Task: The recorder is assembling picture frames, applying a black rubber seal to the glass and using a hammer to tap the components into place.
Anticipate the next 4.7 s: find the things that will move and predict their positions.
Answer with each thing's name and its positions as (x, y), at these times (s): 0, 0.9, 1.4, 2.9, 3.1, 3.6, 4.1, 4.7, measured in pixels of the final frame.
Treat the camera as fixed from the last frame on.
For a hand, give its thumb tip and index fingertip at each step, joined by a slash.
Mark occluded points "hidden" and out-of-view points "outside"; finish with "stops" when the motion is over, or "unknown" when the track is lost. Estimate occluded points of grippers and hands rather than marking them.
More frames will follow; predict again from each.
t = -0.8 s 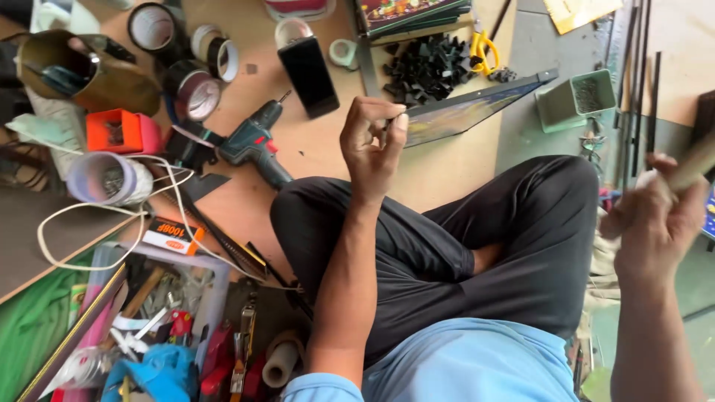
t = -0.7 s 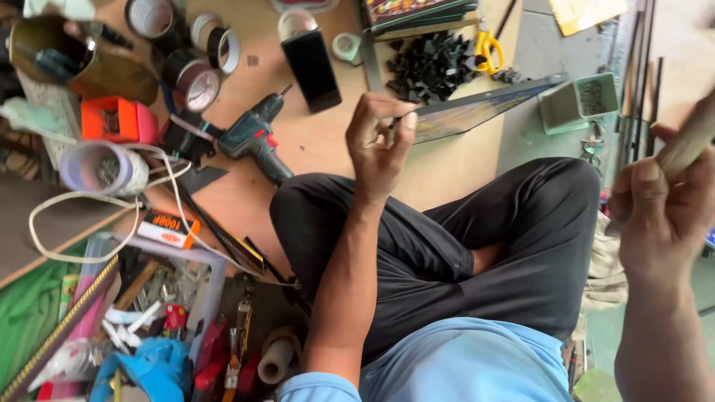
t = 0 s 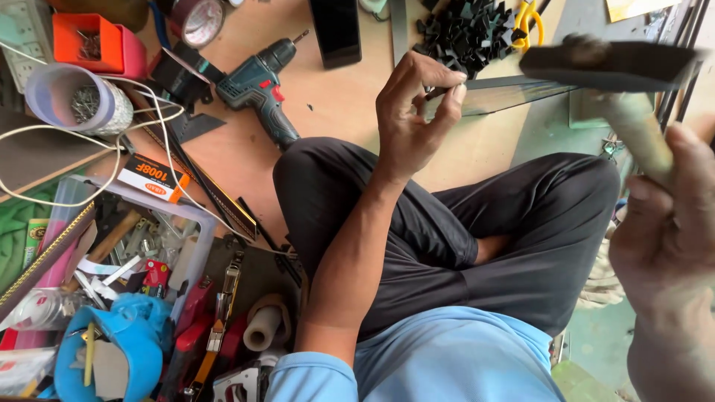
hammer with wooden handle: (631, 112) (699, 86) (657, 211) hidden hidden hidden hidden hidden
black-edged frame with blue and yellow picture: (508, 94) (536, 74) (513, 87) hidden hidden hidden hidden hidden
black-edged frame with red picture: outside outside outside hidden hidden hidden outside (444, 94)
left hand: (456, 85)/(458, 83) (450, 84)/(443, 69) (450, 98)/(440, 81) outside outside outside outside (453, 71)/(483, 59)
right hand: (647, 169)/(651, 137) (658, 186)/(657, 158) (610, 227)/(632, 223) (686, 218)/(681, 208) (537, 124)/(533, 91) (454, 122)/(447, 112) (463, 113)/(461, 107) (516, 112)/(515, 108)

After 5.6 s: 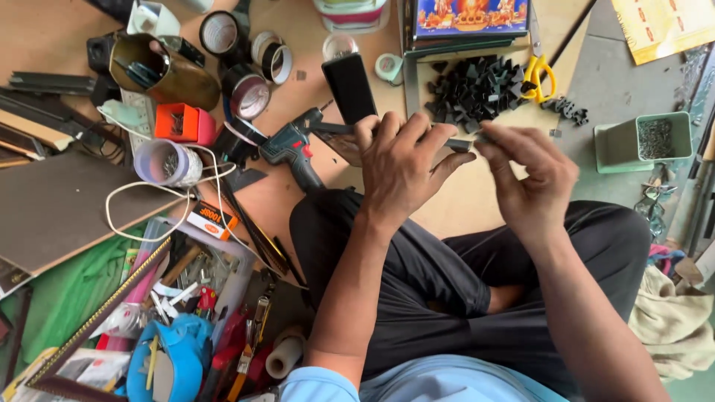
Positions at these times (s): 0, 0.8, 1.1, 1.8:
black-edged frame with red picture: (374, 143) (392, 141) (380, 146) (391, 156)
left hand: (472, 159)/(450, 130) (479, 159)/(465, 110) (469, 152)/(461, 130) (457, 157)/(470, 142)
right hand: (486, 148)/(492, 126) (505, 157)/(512, 107) (662, 113)/(659, 114) (698, 119)/(697, 110)

